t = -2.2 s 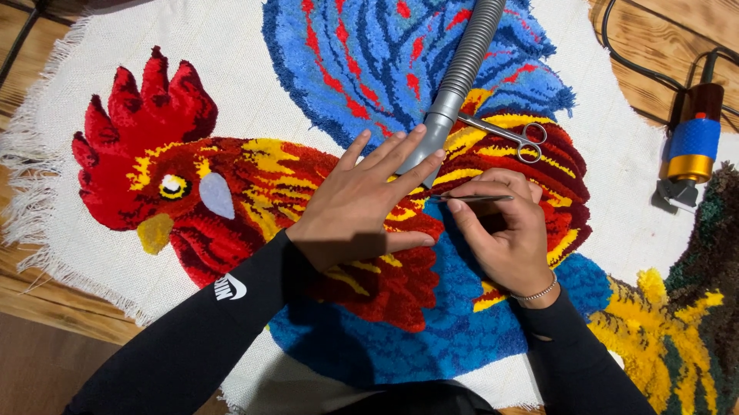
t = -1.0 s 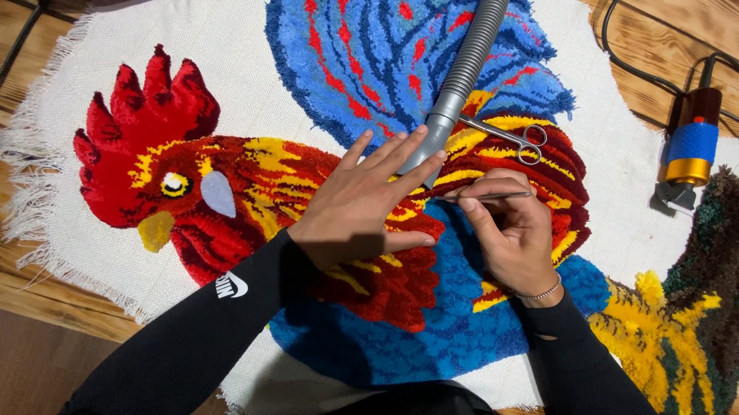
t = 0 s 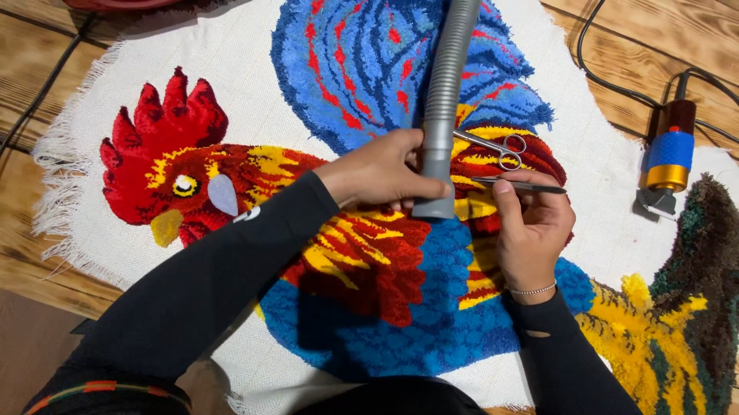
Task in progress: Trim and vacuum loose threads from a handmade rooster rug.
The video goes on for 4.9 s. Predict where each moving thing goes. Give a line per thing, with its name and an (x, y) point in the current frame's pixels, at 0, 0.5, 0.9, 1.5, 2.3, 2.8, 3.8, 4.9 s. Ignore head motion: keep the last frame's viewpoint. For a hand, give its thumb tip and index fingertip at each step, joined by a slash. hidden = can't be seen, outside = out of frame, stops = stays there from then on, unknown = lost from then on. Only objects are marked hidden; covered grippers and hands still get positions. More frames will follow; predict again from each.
gray vacuum hose with nozzle: (441, 106) (410, 99) (398, 90) (440, 99) (415, 89) (398, 80) (445, 108) (407, 99)
metal tweezers: (520, 184) (528, 181) (533, 182) (543, 182) (534, 184) (531, 178) (547, 176) hidden
left hand: (448, 192)/(440, 167) (439, 185)/(421, 156) (423, 174)/(413, 149) (431, 191)/(422, 171) (409, 179)/(394, 144) (404, 168)/(386, 135) (446, 205)/(427, 175) (417, 163)/(414, 154)
right hand: (501, 183)/(509, 174) (505, 181)/(514, 171) (510, 179)/(518, 170) (523, 178)/(525, 169) (511, 181)/(516, 171) (508, 175)/(513, 166) (523, 170)/(536, 163) (544, 160)/(555, 134)

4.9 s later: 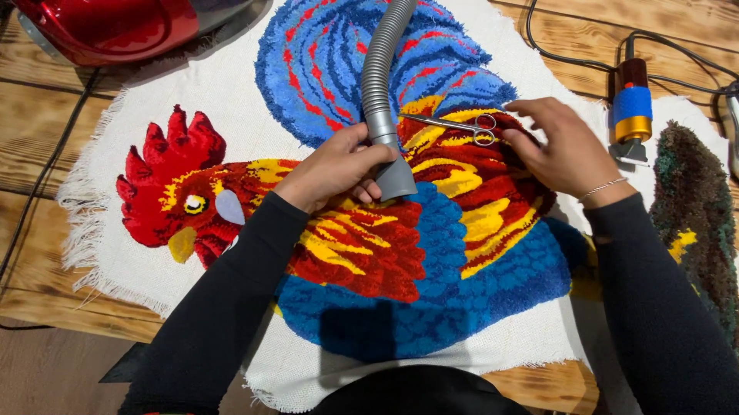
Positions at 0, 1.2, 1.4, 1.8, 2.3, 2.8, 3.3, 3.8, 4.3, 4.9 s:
gray vacuum hose with nozzle: (375, 97) (387, 112) (392, 114) (396, 117) stops
steel scissors: (453, 124) (448, 271) (449, 271) (446, 274) (445, 274) (445, 274) (445, 271) (447, 274) stops
left hand: (393, 149)/(392, 146) (409, 161)/(404, 157) (412, 162)/(408, 157) stops
right hand: (509, 134)/(515, 111) (450, 316)/(488, 315) (447, 315)/(484, 317) (440, 315)/(473, 316) (438, 315)/(468, 315) (437, 316)/(466, 317) (450, 310)/(468, 315) (441, 314)/(471, 317) (447, 316)/(480, 321) (455, 317)/(482, 317)

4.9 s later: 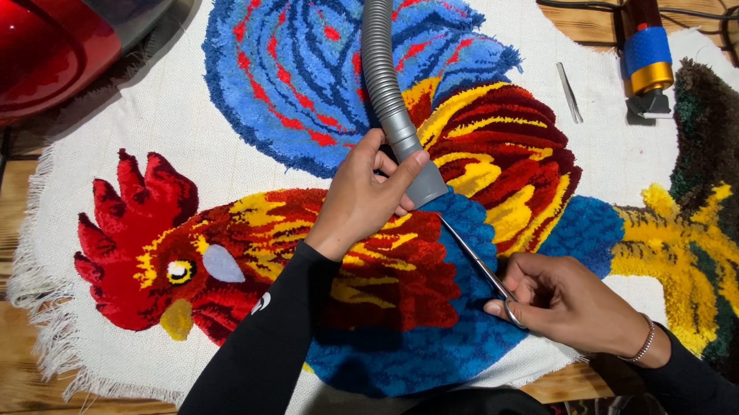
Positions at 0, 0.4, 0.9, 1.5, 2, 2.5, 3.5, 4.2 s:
steel scissors: (482, 265) (483, 263) (485, 264) (488, 260) (490, 262) (490, 259) (494, 255) (495, 253)
right hand: (493, 311)/(521, 304) (502, 304)/(528, 299) (501, 310)/(527, 299) (507, 303)/(530, 295) (509, 304)/(542, 291) (514, 295)/(527, 289) (516, 295)/(538, 280) (524, 283)/(533, 276)

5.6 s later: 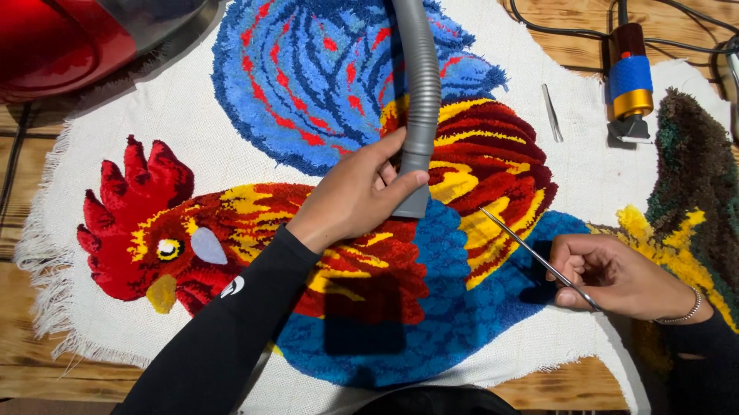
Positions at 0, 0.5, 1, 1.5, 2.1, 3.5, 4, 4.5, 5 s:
gray vacuum hose with nozzle: (424, 106) (374, 107) (328, 105) (373, 105) (385, 109) (386, 112) (374, 125) (361, 120) (414, 113)
steel scissors: (540, 259) (540, 255) (516, 255) (465, 257) (463, 255) (463, 254) (519, 245) (495, 237) (442, 296)
left hand: (425, 180)/(423, 141) (412, 184)/(385, 170) (379, 163)/(352, 150) (401, 156)/(385, 134) (408, 161)/(396, 141) (408, 160)/(396, 136) (405, 188)/(382, 175) (390, 177)/(370, 161) (429, 177)/(414, 162)
right hand: (553, 301)/(565, 290) (552, 297)/(565, 286) (534, 298)/(548, 282) (490, 295)/(517, 284) (486, 291)/(512, 281) (483, 295)/(509, 284) (562, 284)/(560, 268) (528, 270)/(531, 258) (434, 334)/(432, 343)

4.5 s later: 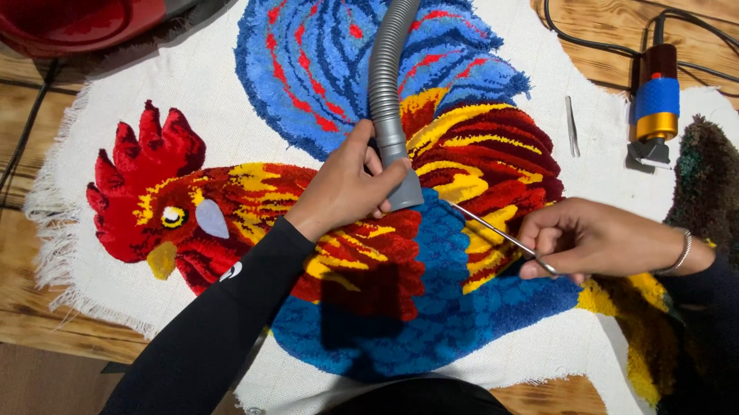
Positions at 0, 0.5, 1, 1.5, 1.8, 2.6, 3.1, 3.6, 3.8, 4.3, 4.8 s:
gray vacuum hose with nozzle: (385, 104) (437, 102) (432, 103) (430, 104) (429, 104) (427, 104) (429, 106) (453, 114) (458, 109) (425, 111) (359, 102)
steel scissors: (505, 236) (445, 287) (423, 282) (421, 278) (422, 275) (421, 273) (423, 272) (439, 289) (442, 295) (476, 290) (503, 227)
left hand: (407, 163)/(388, 146) (446, 167)/(432, 152) (445, 167)/(433, 148) (441, 162)/(433, 140) (440, 161)/(431, 143) (438, 159)/(431, 140) (441, 159)/(432, 141) (445, 179)/(449, 164) (446, 173)/(456, 131) (437, 191)/(426, 149) (428, 189)/(405, 163)
right hand: (534, 272)/(538, 261) (434, 324)/(431, 333) (404, 317)/(420, 342) (403, 308)/(419, 333) (406, 306)/(414, 327) (402, 307)/(423, 332) (403, 303)/(424, 328) (431, 322)/(434, 340) (435, 329)/(435, 343) (469, 319)/(463, 330) (477, 265)/(496, 273)

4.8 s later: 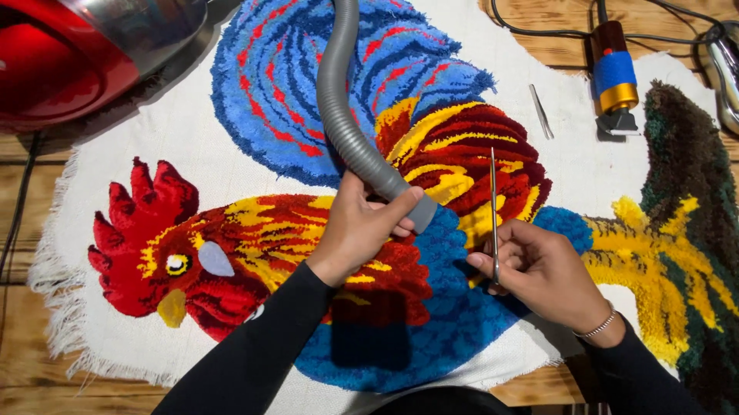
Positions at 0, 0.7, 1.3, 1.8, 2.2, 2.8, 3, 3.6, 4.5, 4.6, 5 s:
gray vacuum hose with nozzle: (338, 122) (282, 135) (280, 127) (321, 108) (307, 102) (314, 101) (320, 101) (335, 113) (419, 107) (402, 97) (359, 105)
steel scissors: (494, 219) (504, 205) (513, 170) (493, 143) (487, 138) (487, 138) (487, 138) (487, 138) (484, 136) (487, 137) (495, 149)
left hand: (416, 193)/(391, 173) (387, 205)/(372, 200) (373, 188)/(354, 174) (376, 163)/(362, 153) (353, 155)/(347, 148) (357, 161)/(353, 152) (361, 159)/(357, 150) (366, 174)/(364, 162) (441, 165)/(430, 138) (425, 137)/(415, 121) (387, 152)/(380, 147)
right hand: (477, 261)/(496, 265) (485, 245)/(493, 247) (511, 213)/(521, 203) (509, 160)/(517, 132) (390, 295)/(408, 215) (413, 273)/(434, 193) (398, 279)/(424, 192) (399, 304)/(408, 214) (504, 175)/(505, 150) (512, 162)/(515, 135) (513, 178)/(518, 159)

